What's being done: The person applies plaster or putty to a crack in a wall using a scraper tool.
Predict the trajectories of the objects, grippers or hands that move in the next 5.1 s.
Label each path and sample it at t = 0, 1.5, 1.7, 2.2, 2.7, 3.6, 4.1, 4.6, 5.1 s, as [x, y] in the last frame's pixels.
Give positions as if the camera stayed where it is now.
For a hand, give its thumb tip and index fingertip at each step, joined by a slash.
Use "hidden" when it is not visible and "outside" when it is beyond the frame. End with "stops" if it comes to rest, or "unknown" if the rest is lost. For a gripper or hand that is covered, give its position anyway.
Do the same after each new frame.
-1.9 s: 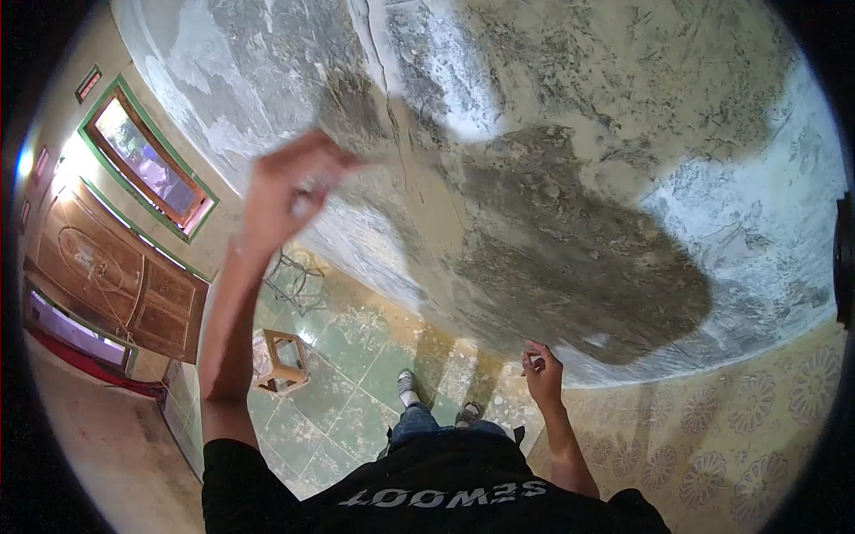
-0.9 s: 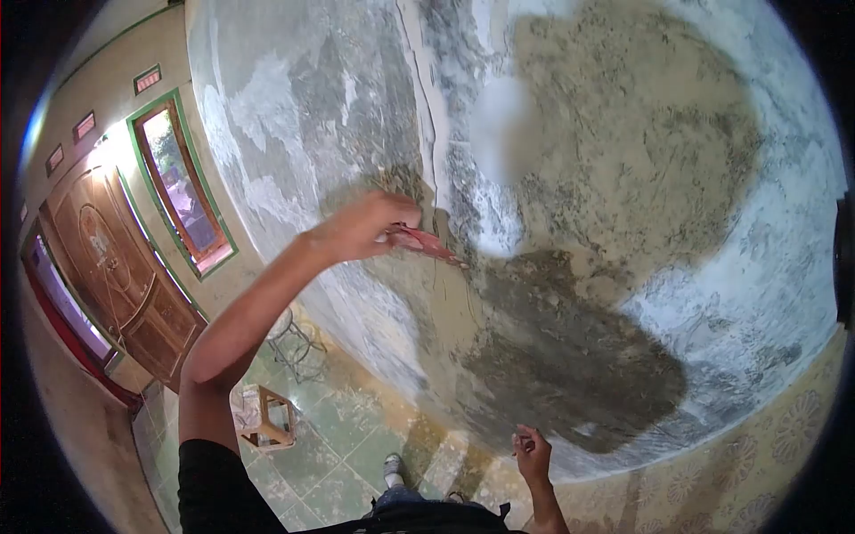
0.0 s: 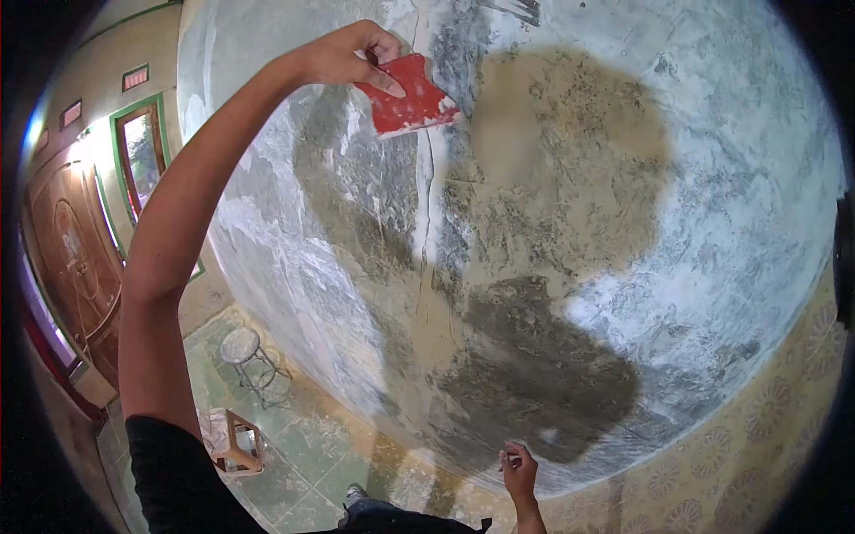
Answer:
red plastic putty scraper: [410, 97] [290, 485] outside outside [163, 531] [140, 527] outside outside [365, 470]
left hand: [395, 89]/[381, 76] [279, 476]/[284, 473] outside outside [153, 531]/[159, 527] unknown
right hand: [503, 454]/[508, 445] outside outside outside outside unknown

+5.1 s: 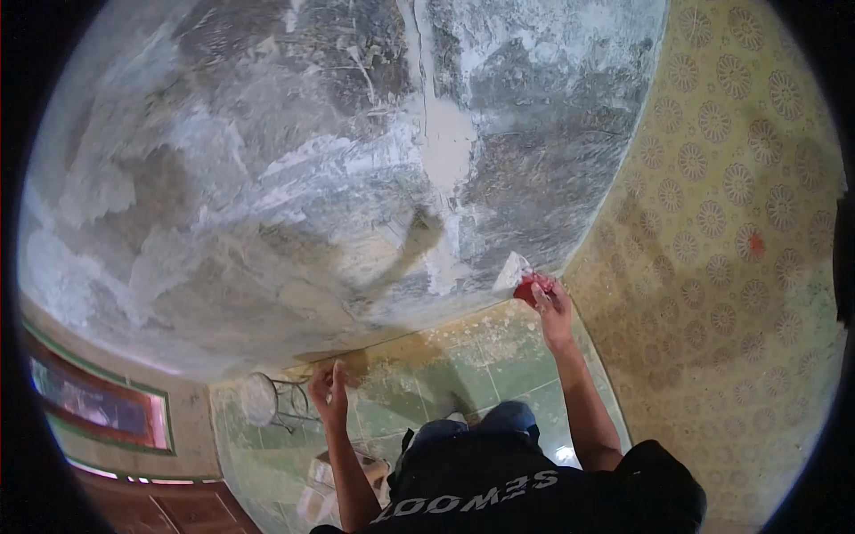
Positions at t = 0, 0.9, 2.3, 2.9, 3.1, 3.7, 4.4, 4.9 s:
red plastic putty scraper: [521, 280] [500, 152] [499, 126] [471, 125] [483, 125] [474, 114] [506, 116] [507, 142]
left hand: [339, 362]/[341, 367] [325, 189]/[327, 193] [312, 170]/[320, 183] [316, 168]/[323, 182] [314, 170]/[321, 184] [315, 169]/[325, 183] [322, 169]/[328, 183] [322, 169]/[329, 185]
right hand: [535, 282]/[531, 275] [509, 153]/[508, 151] [512, 129]/[510, 127] [485, 129]/[484, 127] [498, 130]/[498, 128] [493, 120]/[492, 118] [514, 123]/[512, 121] [514, 146]/[514, 145]

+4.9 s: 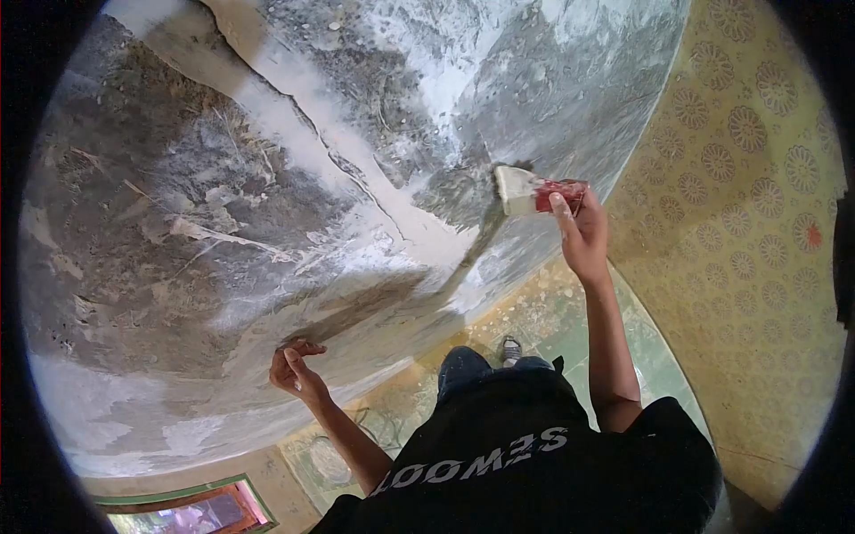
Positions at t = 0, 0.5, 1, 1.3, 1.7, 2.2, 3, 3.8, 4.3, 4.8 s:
red plastic putty scraper: [536, 194] [512, 224] [499, 227] [502, 223] [494, 231] [501, 223] [497, 222] [497, 243] [479, 269] [447, 268]
left hand: [284, 348]/[303, 343] [280, 345]/[302, 339] [301, 352]/[314, 347] [306, 351]/[316, 346] [308, 354]/[316, 349] [303, 356]/[313, 351] [305, 358]/[315, 354] [336, 351]/[344, 349] [432, 331]/[435, 326] [405, 349]/[413, 343]
right hand: [549, 200]/[548, 194] [530, 227]/[525, 224] [518, 229]/[513, 225] [519, 232]/[516, 226] [515, 236]/[511, 230] [524, 231]/[519, 224] [521, 229]/[516, 227] [512, 252]/[513, 244] [489, 269]/[483, 262] [446, 261]/[446, 265]

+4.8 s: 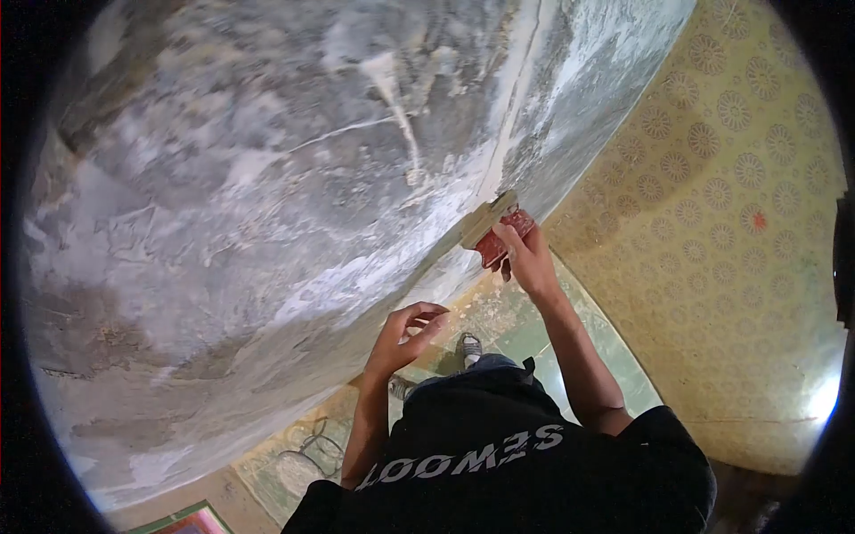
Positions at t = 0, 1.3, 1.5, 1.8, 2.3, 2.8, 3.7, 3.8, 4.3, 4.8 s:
red plastic putty scraper: [497, 231] [511, 148] [544, 104] [625, 116] [576, 120] [553, 154] [539, 155] [526, 174] [551, 194] [535, 155]
left hand: [443, 321]/[446, 315] [379, 367]/[383, 355] [380, 372]/[383, 357] [375, 382]/[380, 367] [417, 370]/[419, 359] [420, 366]/[415, 352] [412, 360]/[412, 350] [414, 362]/[412, 348] [415, 363]/[413, 352] [400, 360]/[398, 352]
right hand: [499, 223]/[494, 228] [576, 83]/[538, 153] [599, 36]/[566, 107] [680, 102]/[649, 100] [597, 163]/[594, 114] [561, 151]/[554, 142] [543, 197]/[528, 164] [531, 209]/[516, 180] [553, 219]/[548, 194] [556, 175]/[544, 139]

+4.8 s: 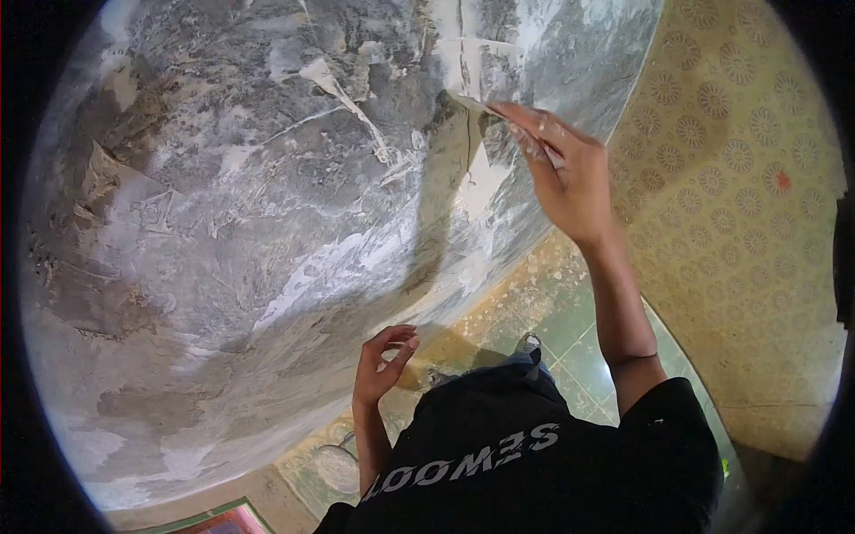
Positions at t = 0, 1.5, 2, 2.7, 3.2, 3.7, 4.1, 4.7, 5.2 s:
red plastic putty scraper: [500, 120] [504, 181] [526, 171] [526, 188] [524, 156] [538, 76] [539, 97] [482, 205] [506, 133]
right hand: [526, 136]/[504, 103] [509, 186]/[502, 164] [529, 182]/[526, 162] [525, 192]/[525, 177] [535, 170]/[533, 143] [550, 57]/[539, 39] [549, 112]/[532, 68] [489, 234]/[466, 212] [510, 163]/[494, 134]

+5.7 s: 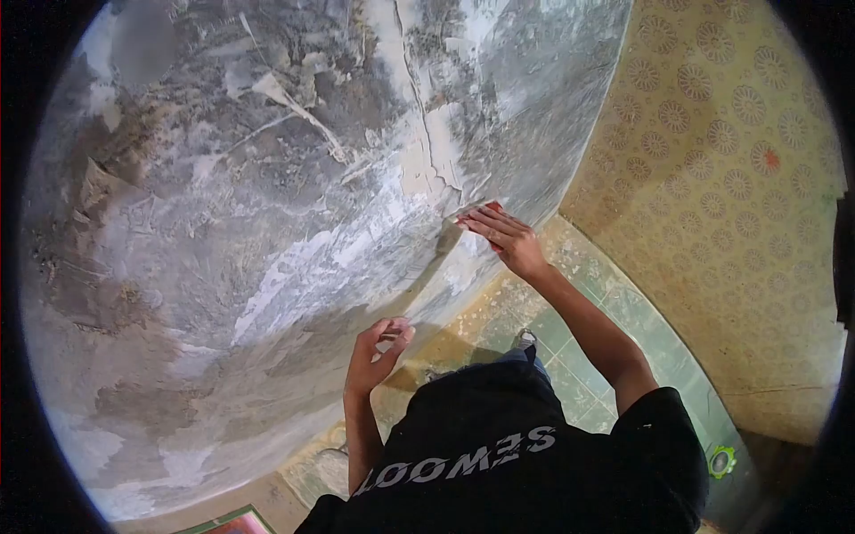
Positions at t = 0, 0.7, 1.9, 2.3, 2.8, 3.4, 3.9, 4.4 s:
red plastic putty scraper: [480, 218] [459, 160] hidden hidden hidden hidden hidden hidden
left hand: [408, 335]/[408, 324] [402, 336]/[400, 325] [394, 333]/[391, 320] [392, 333]/[391, 320] [403, 322]/[401, 311] [403, 322]/[400, 312] [402, 319]/[401, 308] [406, 317]/[405, 307]
right hand: [487, 238]/[468, 219] [475, 174]/[463, 148] unknown

